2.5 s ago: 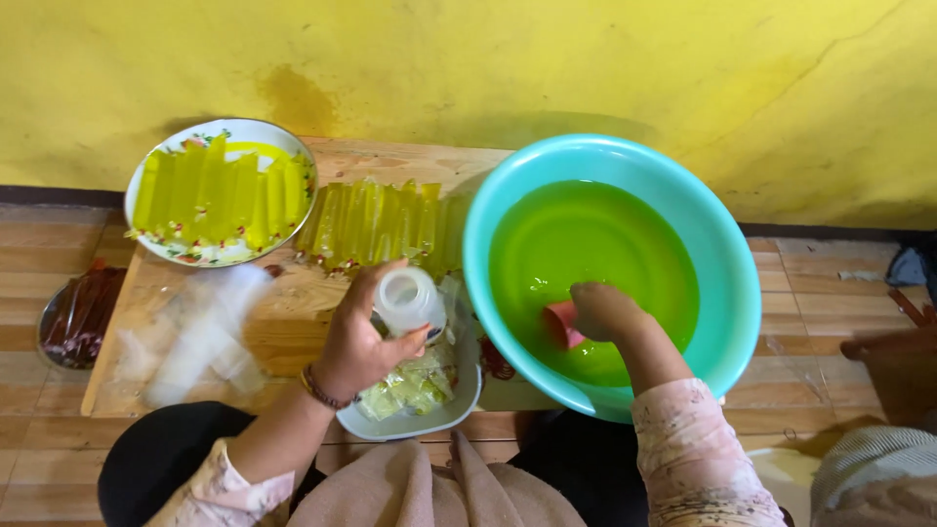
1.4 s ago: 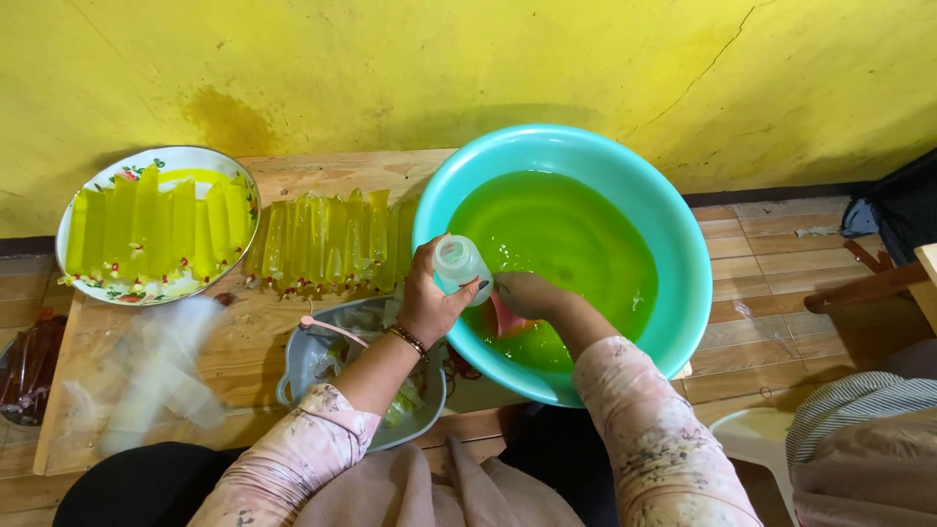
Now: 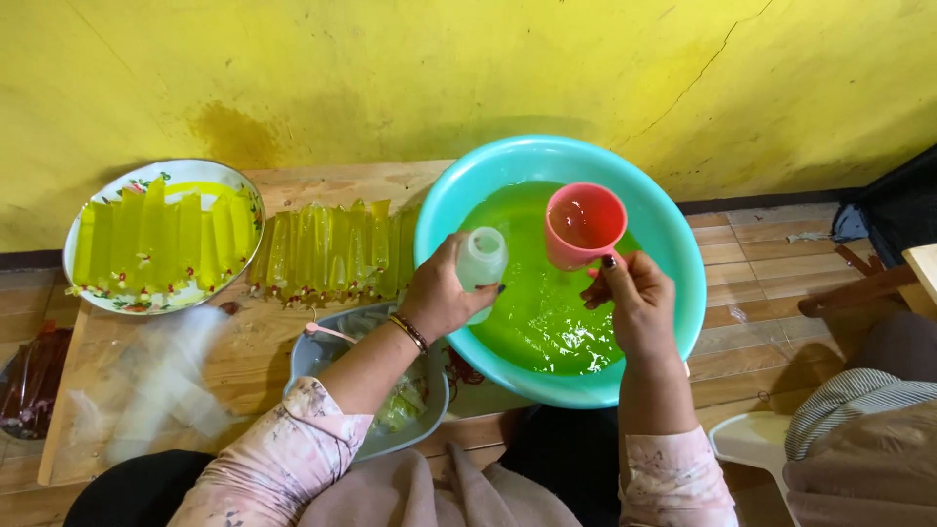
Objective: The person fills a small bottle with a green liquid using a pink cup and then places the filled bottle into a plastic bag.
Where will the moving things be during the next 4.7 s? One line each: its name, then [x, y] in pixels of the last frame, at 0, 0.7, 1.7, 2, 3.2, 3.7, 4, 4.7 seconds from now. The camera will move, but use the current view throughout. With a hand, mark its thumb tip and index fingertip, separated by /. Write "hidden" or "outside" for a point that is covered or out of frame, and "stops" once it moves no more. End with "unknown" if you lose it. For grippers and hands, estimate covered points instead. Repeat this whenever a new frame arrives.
translucent squeeze bottle: [480, 263] [485, 285] stops
pink plastic cup: [584, 224] [554, 231] [544, 235] [550, 233] [566, 222] stops
left hand: [493, 285]/[474, 235] [495, 315]/[477, 259] [494, 318]/[477, 261] [494, 319]/[475, 263] stops
right hand: [611, 257]/[602, 274] [590, 269]/[593, 285] [580, 268]/[593, 283] [580, 263]/[598, 280] [594, 255]/[616, 262] [590, 254]/[613, 267] [590, 254]/[611, 273] [577, 266]/[598, 282]

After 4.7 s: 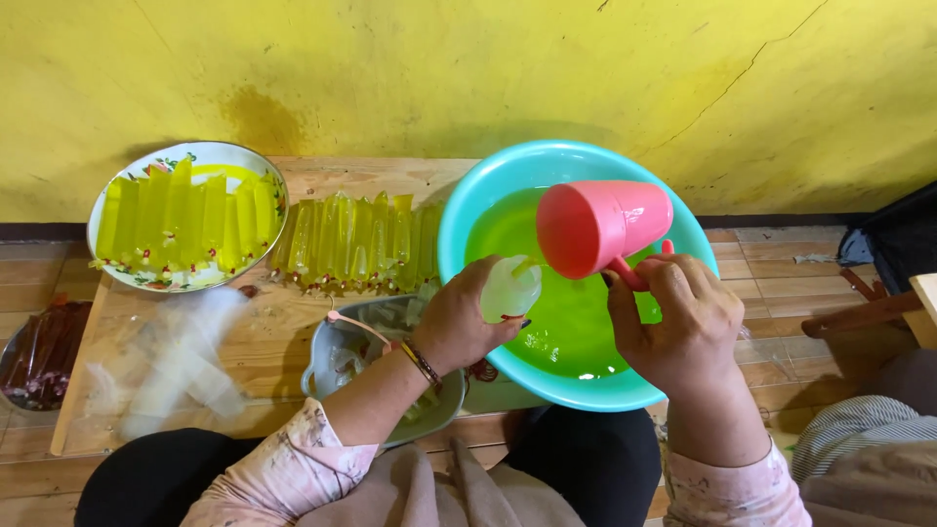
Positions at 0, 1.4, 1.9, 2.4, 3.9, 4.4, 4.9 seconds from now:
pink plastic cup: [603, 225] [555, 317] [596, 242] [577, 239] [594, 237] stops
right hand: [613, 267]/[633, 284] [584, 323]/[583, 339] [644, 269]/[637, 287] [630, 263]/[633, 283] [626, 258]/[645, 274] stops

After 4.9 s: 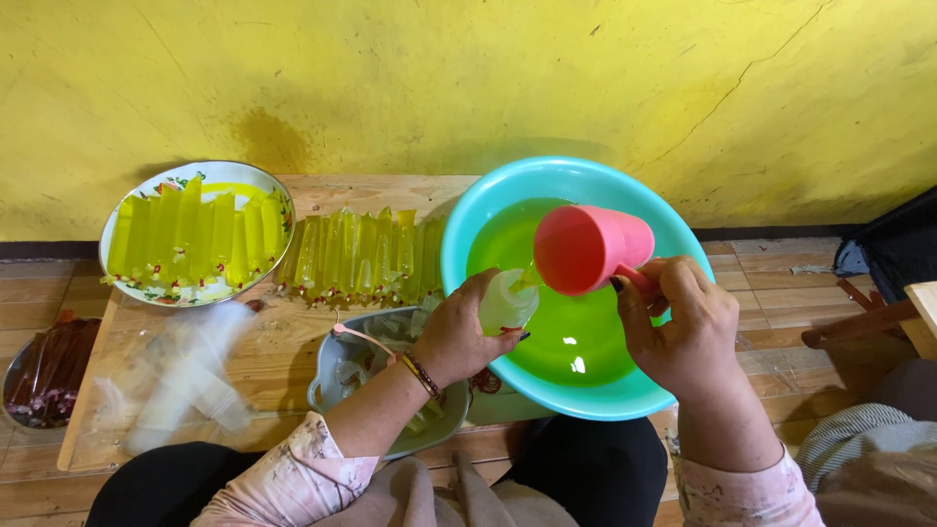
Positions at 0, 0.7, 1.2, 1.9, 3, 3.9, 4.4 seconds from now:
pink plastic cup: [591, 249] [594, 247] [594, 248] [575, 255] [585, 269] [571, 262] [576, 261]
right hand: [615, 269]/[635, 283] [613, 272]/[632, 289] [603, 282]/[624, 295] [608, 286]/[626, 302] [620, 299]/[621, 311] [609, 288]/[625, 301] [607, 287]/[628, 300]

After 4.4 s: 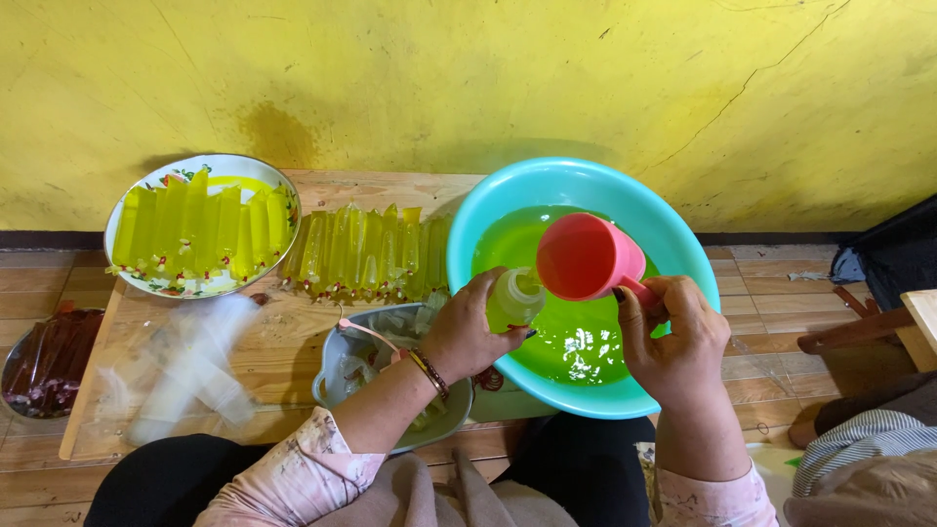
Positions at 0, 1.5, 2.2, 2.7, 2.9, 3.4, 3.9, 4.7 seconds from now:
translucent squeeze bottle: [515, 299] [494, 306] [361, 382] [363, 400] stops
pink plastic cup: [589, 258] [576, 272] [529, 341] [494, 323] stops
pink nozzle cap with strap: [379, 337] [379, 337] [379, 337] [379, 337] [371, 337] [328, 383] [282, 386] [320, 387]
left hand: [524, 331]/[508, 272] [506, 335]/[492, 279] [382, 404]/[358, 357] [383, 410]/[359, 367] [382, 414]/[361, 370] [383, 407]/[362, 365] stops
right hand: [617, 285]/[637, 297] [615, 295]/[617, 303] [543, 347]/[559, 349] [414, 372]/[408, 367] [405, 373]/[396, 358] [377, 417]/[376, 368] [365, 405]/[341, 383] [360, 411]/[368, 368]

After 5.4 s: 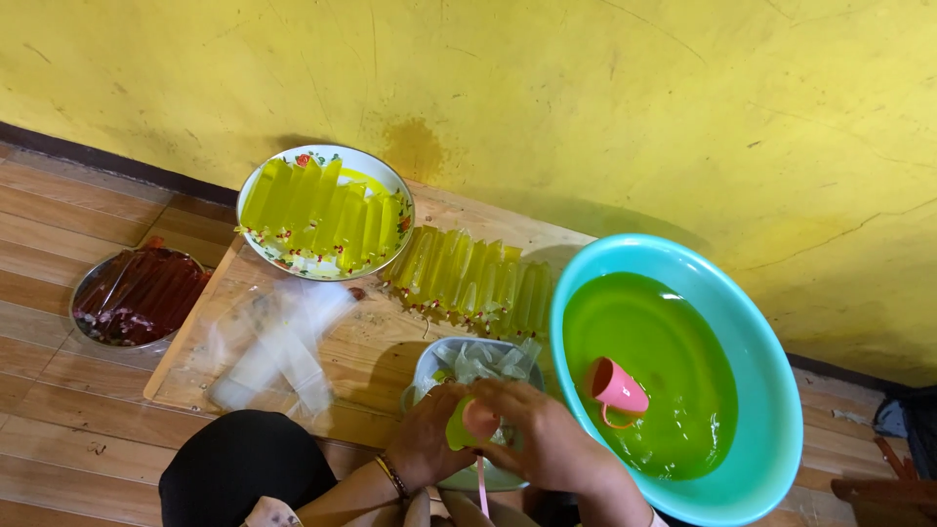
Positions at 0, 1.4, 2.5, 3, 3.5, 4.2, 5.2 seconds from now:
translucent squeeze bottle: [464, 423] [464, 419] [462, 417] [473, 425] [476, 424] [481, 403] [480, 396]
pink nozzle cap with strap: [482, 420] [476, 411] [475, 408] [486, 412] [489, 418] [498, 401] [492, 395]
left hand: [483, 447]/[474, 389] [484, 441]/[478, 384] [480, 436]/[476, 386] [488, 439]/[488, 402] [490, 429]/[490, 406] [503, 423]/[482, 372] [509, 401]/[496, 367]
right hand: [488, 446]/[473, 385] [479, 418]/[475, 390] [471, 421]/[471, 386] [465, 419]/[463, 401] [465, 434]/[461, 393] [454, 405]/[481, 368] [456, 420]/[485, 364]

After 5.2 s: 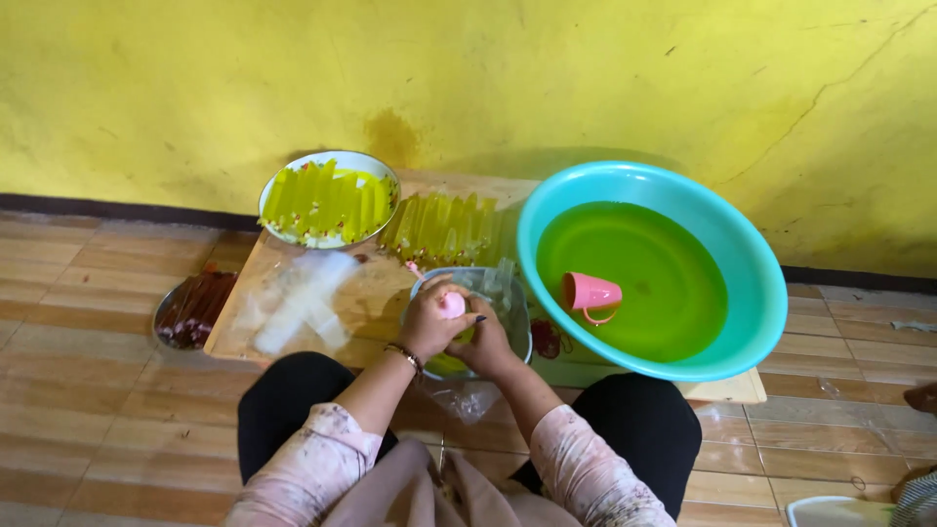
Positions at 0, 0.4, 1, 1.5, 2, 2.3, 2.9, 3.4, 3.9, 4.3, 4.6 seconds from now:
translucent squeeze bottle: [455, 325] [455, 324] [457, 328] [465, 321] [511, 284] [509, 286] [508, 292] [508, 288] [484, 264] [496, 273] [529, 270]
pink nozzle cap with strap: [451, 305] [454, 303] [458, 304] [475, 302] [542, 259] [541, 262] [539, 266] [536, 265] [483, 249] [484, 269] [502, 269]
clear narrow plastic bag: hidden hidden hidden hidden hidden hidden [463, 298] [450, 282] [444, 281] [447, 292] [454, 298]
left hand: [478, 322]/[463, 297] [473, 303]/[461, 300] [480, 311]/[469, 306] [479, 305]/[456, 256] [469, 312]/[479, 302] [471, 308]/[477, 303] [464, 304]/[469, 299] [459, 270]/[460, 260] [438, 269]/[435, 258] [448, 281]/[448, 273] [456, 284]/[462, 284]
right hand: [440, 349]/[459, 302] [440, 338]/[467, 308] [438, 357]/[459, 316] [451, 339]/[470, 300] [496, 296]/[520, 262] [496, 296]/[519, 263] [498, 300]/[520, 264] [496, 298]/[520, 258] [462, 279]/[485, 233] [476, 288]/[493, 239] [512, 288]/[512, 239]

